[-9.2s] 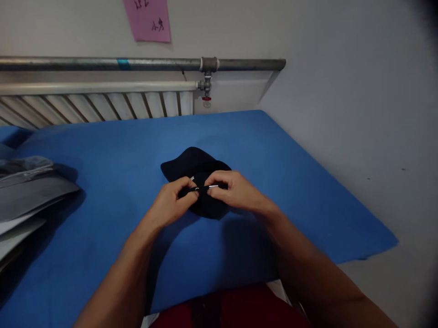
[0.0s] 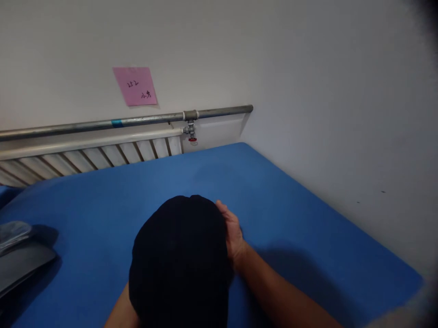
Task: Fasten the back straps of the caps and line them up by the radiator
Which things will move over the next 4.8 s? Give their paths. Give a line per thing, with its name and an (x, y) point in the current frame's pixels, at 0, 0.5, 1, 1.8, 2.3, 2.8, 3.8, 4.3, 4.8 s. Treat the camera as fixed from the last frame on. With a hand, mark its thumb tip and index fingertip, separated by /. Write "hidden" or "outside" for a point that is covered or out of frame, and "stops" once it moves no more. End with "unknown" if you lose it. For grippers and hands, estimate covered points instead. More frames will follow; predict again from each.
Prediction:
dark navy baseball cap: (181, 264) (188, 259) (191, 263) (196, 253) (193, 252) (184, 248) stops
right hand: (216, 201)/(204, 210) (218, 198)/(211, 202) (204, 201)/(205, 208) (213, 197)/(212, 203) (214, 196)/(209, 200) (210, 197)/(202, 200) (214, 196)/(207, 197) (223, 192)/(213, 201) (222, 190)/(204, 199)

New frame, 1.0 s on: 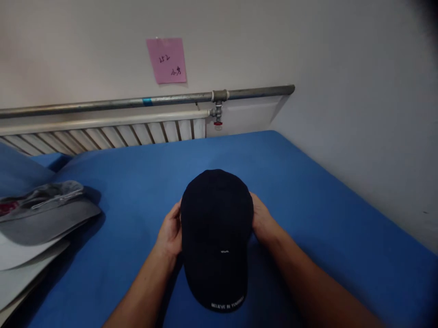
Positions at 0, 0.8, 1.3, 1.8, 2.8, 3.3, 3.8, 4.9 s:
dark navy baseball cap: (216, 237) (220, 230) (218, 229) (209, 224) (209, 224) (215, 226) (212, 226) (177, 198)
left hand: (188, 202)/(189, 204) (191, 204)/(197, 202) (189, 208)/(195, 206) (180, 207)/(187, 203) (181, 209)/(185, 203) (187, 215)/(185, 206) (184, 212)/(185, 206) (151, 197)/(154, 186)
right hand: (232, 184)/(233, 191) (240, 182)/(238, 187) (241, 181)/(235, 184) (237, 181)/(230, 183) (242, 181)/(235, 180) (255, 177)/(244, 184) (253, 175)/(235, 181) (219, 214)/(219, 206)

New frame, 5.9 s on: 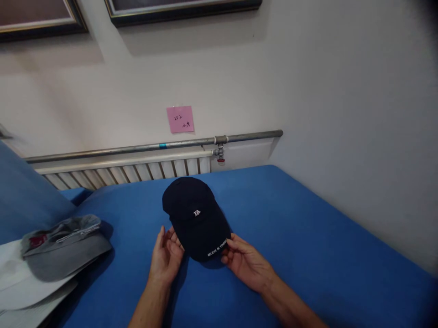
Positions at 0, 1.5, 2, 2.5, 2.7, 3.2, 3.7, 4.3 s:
dark navy baseball cap: (195, 217) (283, 174) stops
gray baseball cap: (65, 246) (65, 246) (65, 246) (65, 246) (65, 246) (63, 244) (168, 199) (235, 253)
right hand: (224, 240)/(228, 236) (307, 185)/(301, 184) (313, 190)/(311, 190) (266, 234)/(265, 228) (243, 250)/(239, 251) (238, 247)/(234, 250) (244, 238)/(241, 236) (255, 226)/(256, 218)

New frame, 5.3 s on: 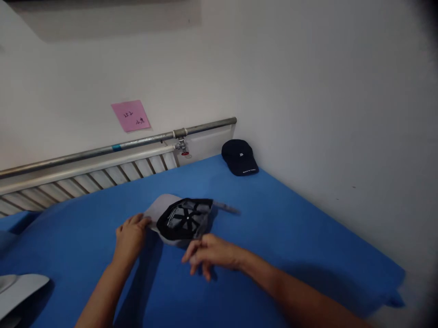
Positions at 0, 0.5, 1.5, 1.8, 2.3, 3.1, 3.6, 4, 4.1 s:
gray baseball cap: (181, 219) (178, 222) (170, 242) stops
left hand: (143, 227)/(150, 222) (182, 255)/(188, 237) (159, 243)/(159, 244) (159, 244)/(161, 243) (163, 241)/(165, 243) (165, 244)/(166, 242) (165, 250)/(165, 244) stops
right hand: (195, 267)/(192, 264) (221, 217)/(211, 204) (173, 234)/(168, 235) (170, 240)/(173, 242) (175, 235)/(175, 233) (171, 242)/(172, 239) (170, 249)/(169, 242) (171, 247)/(169, 242) (170, 244)/(168, 239)

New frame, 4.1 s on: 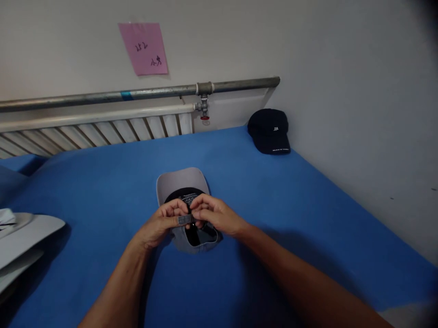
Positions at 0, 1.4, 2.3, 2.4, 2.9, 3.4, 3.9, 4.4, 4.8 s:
left hand: (189, 218)/(187, 213) (188, 220)/(188, 215) (195, 225)/(193, 225) (195, 225)/(193, 225) (193, 231)/(194, 224) (194, 235)/(195, 224) (197, 236)/(200, 228) (192, 226)/(190, 219) (192, 225)/(186, 219)
right hand: (194, 213)/(191, 208) (195, 215)/(198, 213) (199, 225)/(199, 224) (199, 225)/(199, 224) (198, 225)/(199, 222) (201, 225)/(198, 224) (200, 229)/(199, 229) (192, 229)/(194, 220) (192, 233)/(188, 225)

